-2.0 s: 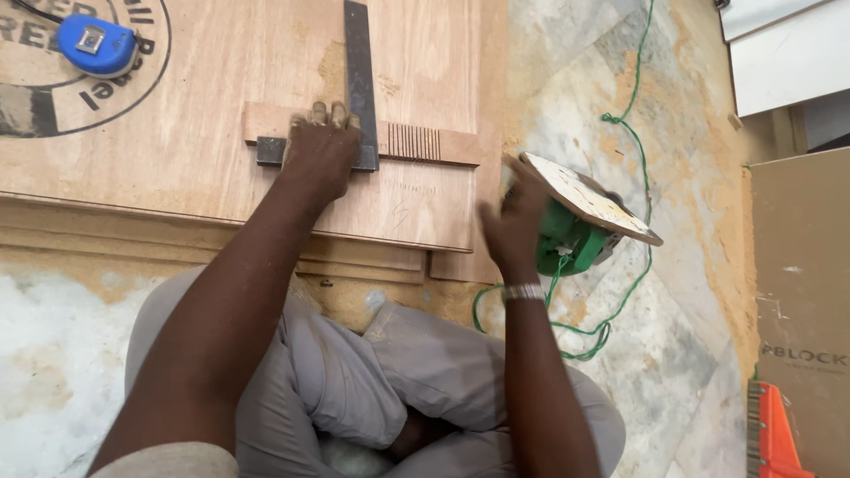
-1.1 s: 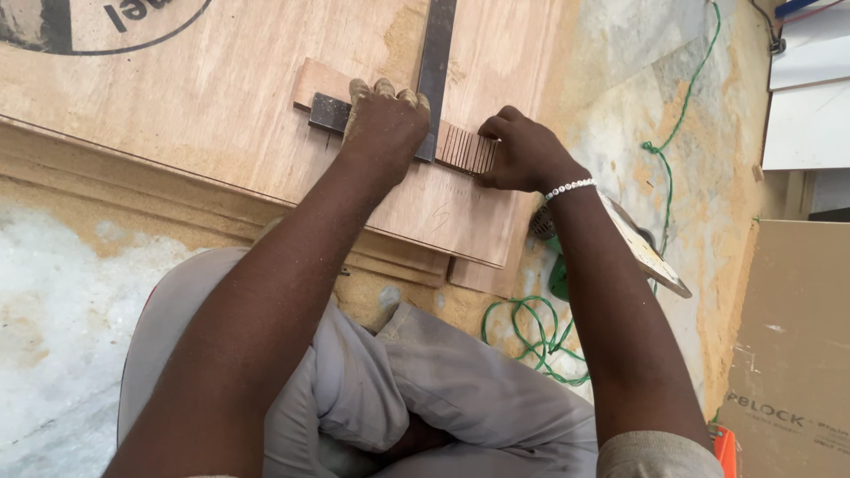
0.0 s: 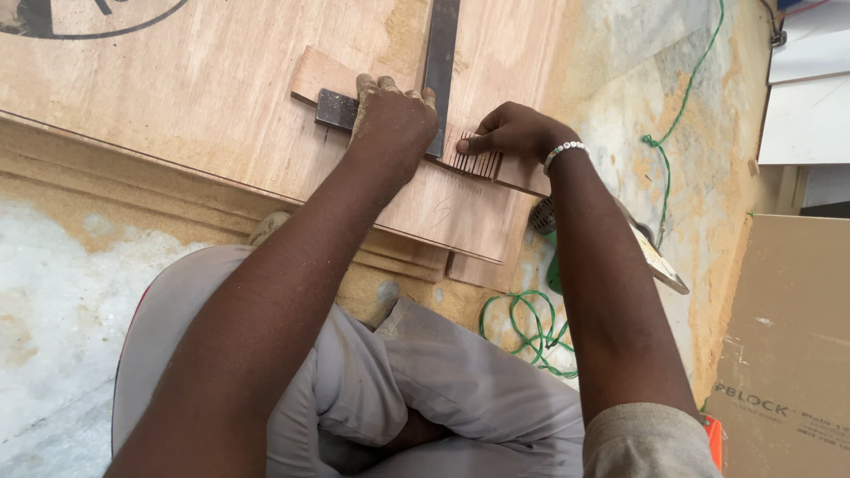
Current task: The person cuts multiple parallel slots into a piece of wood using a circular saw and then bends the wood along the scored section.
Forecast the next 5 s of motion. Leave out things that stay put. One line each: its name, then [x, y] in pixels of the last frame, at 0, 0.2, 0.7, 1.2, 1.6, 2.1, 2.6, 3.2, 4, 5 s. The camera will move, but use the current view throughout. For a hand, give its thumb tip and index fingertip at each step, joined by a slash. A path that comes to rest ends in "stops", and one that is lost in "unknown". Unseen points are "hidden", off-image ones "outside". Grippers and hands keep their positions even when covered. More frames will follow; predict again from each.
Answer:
black metal try square: [437, 100] [437, 102] [439, 101] [439, 103] [433, 110] [426, 107] [426, 112] [430, 108] [432, 89] [436, 75]
slotted wooden strip: [446, 146] [447, 148] [449, 147] [450, 149] [445, 141] [439, 127] [441, 133] [442, 132] [450, 143] [456, 144]
left hand: [398, 144]/[424, 87] [398, 142]/[425, 86] [405, 137]/[424, 86] [405, 140]/[425, 85] [399, 129]/[423, 77] [379, 126]/[387, 116] [386, 120]/[397, 117] [383, 120]/[396, 113] [398, 129]/[409, 106] [418, 125]/[422, 113]
right hand: [460, 152]/[479, 158] [463, 132]/[482, 144] [462, 138]/[482, 148] [463, 139]/[481, 150] [465, 139]/[483, 150] [458, 128]/[479, 133] [464, 137]/[488, 131] [466, 135]/[481, 141] [469, 140]/[494, 133] [478, 148]/[499, 140]

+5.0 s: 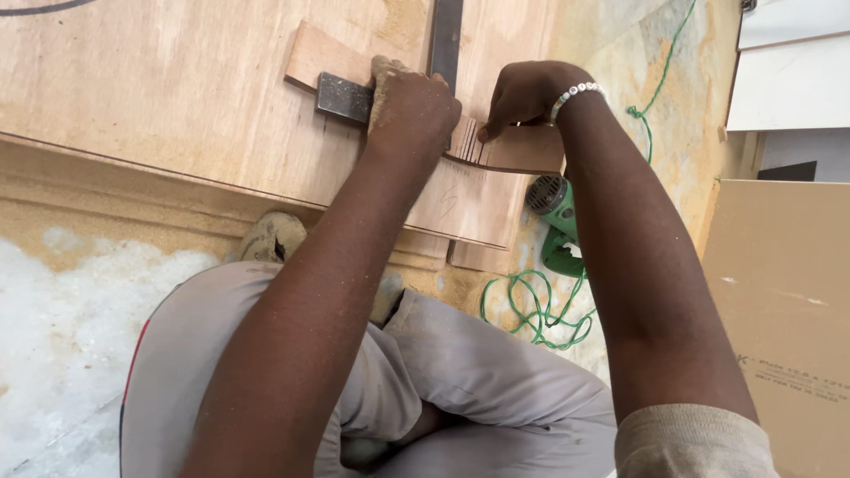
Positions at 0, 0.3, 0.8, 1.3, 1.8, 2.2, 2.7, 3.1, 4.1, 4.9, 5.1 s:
green circular saw: [558, 219] [558, 219] [558, 219] [558, 219] [558, 219] [558, 219] [558, 219] [558, 219] [558, 219] [614, 280] [606, 311]
black metal try square: [444, 64] [443, 63] [448, 59] [452, 65] [447, 77] [442, 73] [448, 55] [449, 85] stops
slotted wooden strip: [464, 138] [464, 139] [472, 144] [470, 145] [455, 127] [448, 118] [448, 97] [457, 107] stops
left hand: [426, 120]/[429, 106] [430, 123]/[433, 115] [437, 124]/[440, 113] [442, 124]/[441, 107] [417, 98]/[443, 64] [393, 90]/[440, 53] [399, 111]/[400, 92] [505, 179]/[488, 162] [617, 254]/[602, 242] [593, 187]/[589, 139] [582, 325]/[589, 285]
right hand: [487, 142]/[507, 132] [489, 141]/[508, 130] [491, 143]/[500, 135] [493, 153]/[496, 134] [494, 187]/[490, 122] [501, 177]/[528, 104] [526, 155]/[549, 120] [505, 170]/[489, 157] [625, 238]/[618, 222] [580, 298]/[590, 288] [574, 342]/[573, 333]

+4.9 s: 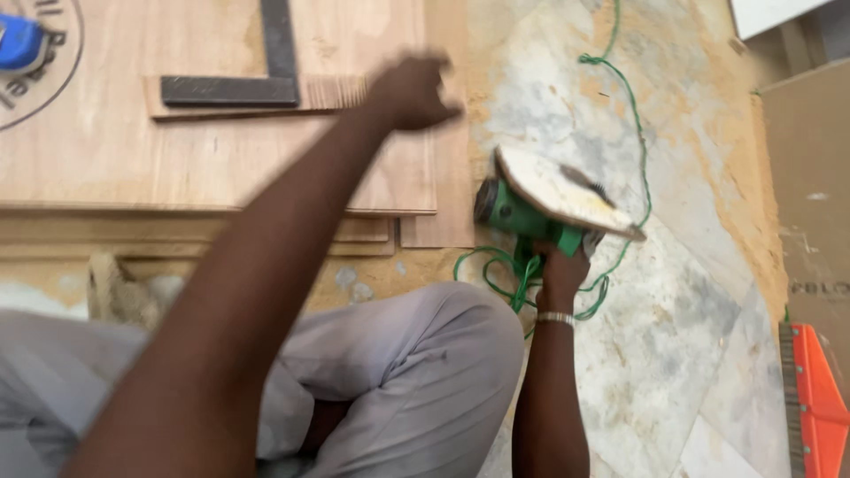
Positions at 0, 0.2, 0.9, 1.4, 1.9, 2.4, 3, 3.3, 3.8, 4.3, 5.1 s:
green circular saw: [551, 210] [551, 250] [553, 243] [552, 243] [552, 241] [546, 244] [515, 185] [407, 166] [317, 132] stops
black metal try square: [276, 77] [276, 77] [268, 50] [269, 69] [268, 86] [259, 88] [269, 97] [258, 91] [280, 100] [281, 108] [284, 114]
slotted wooden strip: [308, 93] [308, 93] [308, 93] [293, 81] [285, 75] [275, 86] [279, 103] [261, 96] [149, 102] [153, 103] [155, 111]
left hand: [459, 112]/[445, 67] [531, 271]/[540, 227] [236, 135]/[233, 83] [221, 104]/[233, 89] [228, 118]/[239, 93] [218, 152]/[259, 77] [197, 165]/[265, 103] [184, 157]/[240, 98] [204, 150]/[237, 116] [211, 154]/[249, 98] [213, 156]/[249, 98]
right hand: [541, 245]/[553, 232] [552, 299]/[553, 290] [565, 300]/[545, 274] [569, 300]/[547, 277] [570, 296]/[554, 280] [573, 296]/[563, 285] [571, 204]/[567, 190] [455, 185]/[447, 142] [345, 157]/[338, 118] [349, 153]/[340, 122] [350, 146]/[346, 123]

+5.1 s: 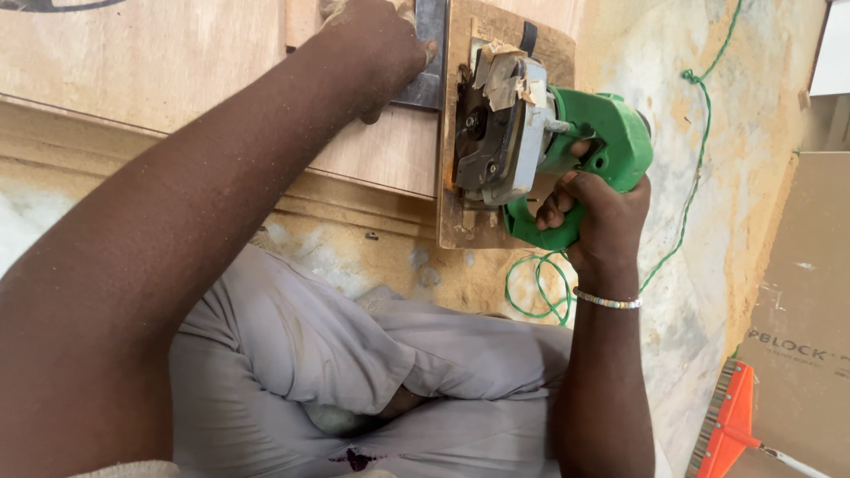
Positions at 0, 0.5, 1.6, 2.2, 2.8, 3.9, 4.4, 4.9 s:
green circular saw: [534, 137] [534, 134] [536, 108] [536, 78] [603, 143] [526, 136] [522, 134] [525, 117]
slotted wooden strip: [301, 24] [302, 30] [306, 30] [306, 29] [444, 59] [296, 15] [294, 27] [296, 26]
left hand: [356, 105]/[419, 48] [358, 106]/[406, 63] [363, 90]/[406, 59] [361, 100]/[425, 52] [350, 108]/[415, 50] [345, 99]/[370, 76] [347, 101]/[378, 80] [351, 97]/[380, 76]
right hand: [575, 179]/[575, 149] [572, 170]/[576, 154] [577, 142]/[582, 124] [581, 97]/[580, 83] [668, 174]/[657, 132] [569, 184]/[565, 152] [562, 173]/[566, 152] [569, 155]/[571, 136]

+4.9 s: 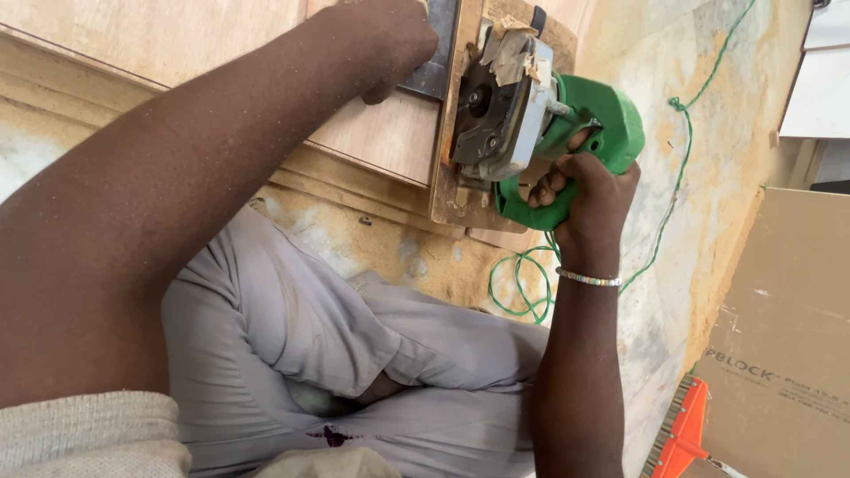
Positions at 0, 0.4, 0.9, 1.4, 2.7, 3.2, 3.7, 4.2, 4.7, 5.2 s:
green circular saw: [531, 119] [533, 98] [554, 24] [546, 163] [530, 101] [575, 31] [526, 146] [520, 130] [522, 88] [570, 71]
black metal try square: [438, 58] [439, 59] [443, 45] [437, 36] [437, 45] [439, 36] [441, 37] [437, 37] [435, 32] [430, 20]
slotted wooden strip: [319, 7] [325, 7] [327, 14] [457, 51] outside [456, 58] outside outside outside [452, 50]
left hand: [365, 83]/[394, 66] [369, 78]/[383, 66] [371, 91]/[409, 65] [368, 81]/[420, 48] [363, 83]/[433, 37] [359, 85]/[435, 49] [364, 72]/[424, 42] [366, 67]/[395, 51] [364, 82]/[395, 48] [356, 64]/[431, 35]
right hand: [569, 159]/[572, 142] [575, 134]/[578, 118] [610, 31]/[611, 14] [595, 203]/[591, 170] [570, 133]/[573, 117] [648, 15]/outside [560, 185]/[560, 158] [555, 173]/[559, 157] [564, 118]/[567, 100] [625, 107]/[619, 74]

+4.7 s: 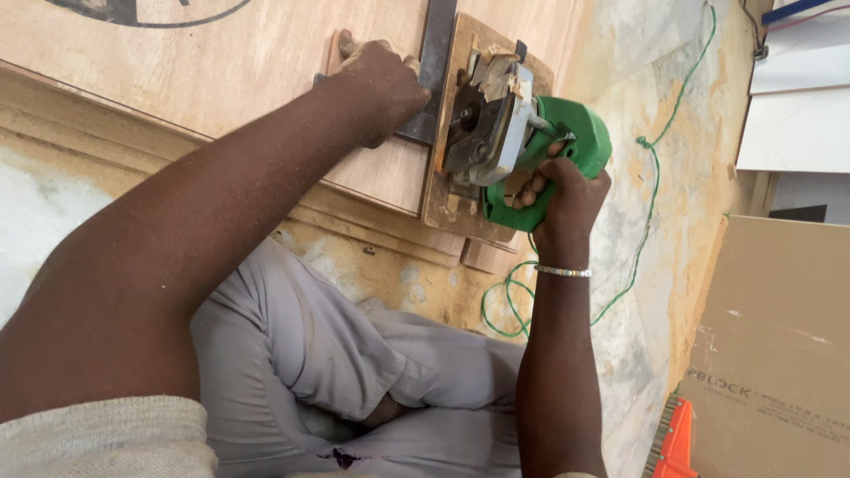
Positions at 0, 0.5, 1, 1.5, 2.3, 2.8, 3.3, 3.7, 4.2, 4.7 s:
green circular saw: [511, 137] [553, 125] [510, 189] [509, 162] [549, 129] [507, 173] [508, 173] [508, 156] [516, 102] [538, 161]
black metal try square: [432, 86] [428, 77] [434, 83] [433, 83] [428, 68] [427, 73] [431, 74] [428, 77] [430, 70] [431, 71]
slotted wooden strip: [333, 53] [447, 102] [416, 72] [342, 41] [447, 94] [343, 37] [342, 35] [339, 37] [343, 33] [449, 90]
left hand: [367, 129]/[396, 100] [361, 114]/[428, 89] [358, 116]/[420, 94] [368, 102]/[409, 94] [359, 107]/[416, 85] [361, 106]/[391, 93] [359, 109]/[418, 83] [357, 106]/[420, 79] [366, 103]/[418, 77] [354, 114]/[424, 84]
right hand: [549, 163]/[551, 148] [602, 156]/[594, 128] [546, 227]/[544, 199] [545, 194]/[547, 182] [594, 145]/[590, 119] [539, 209]/[540, 190] [542, 207]/[544, 188] [542, 189]/[543, 176] [557, 121]/[560, 108] [587, 188]/[583, 158]

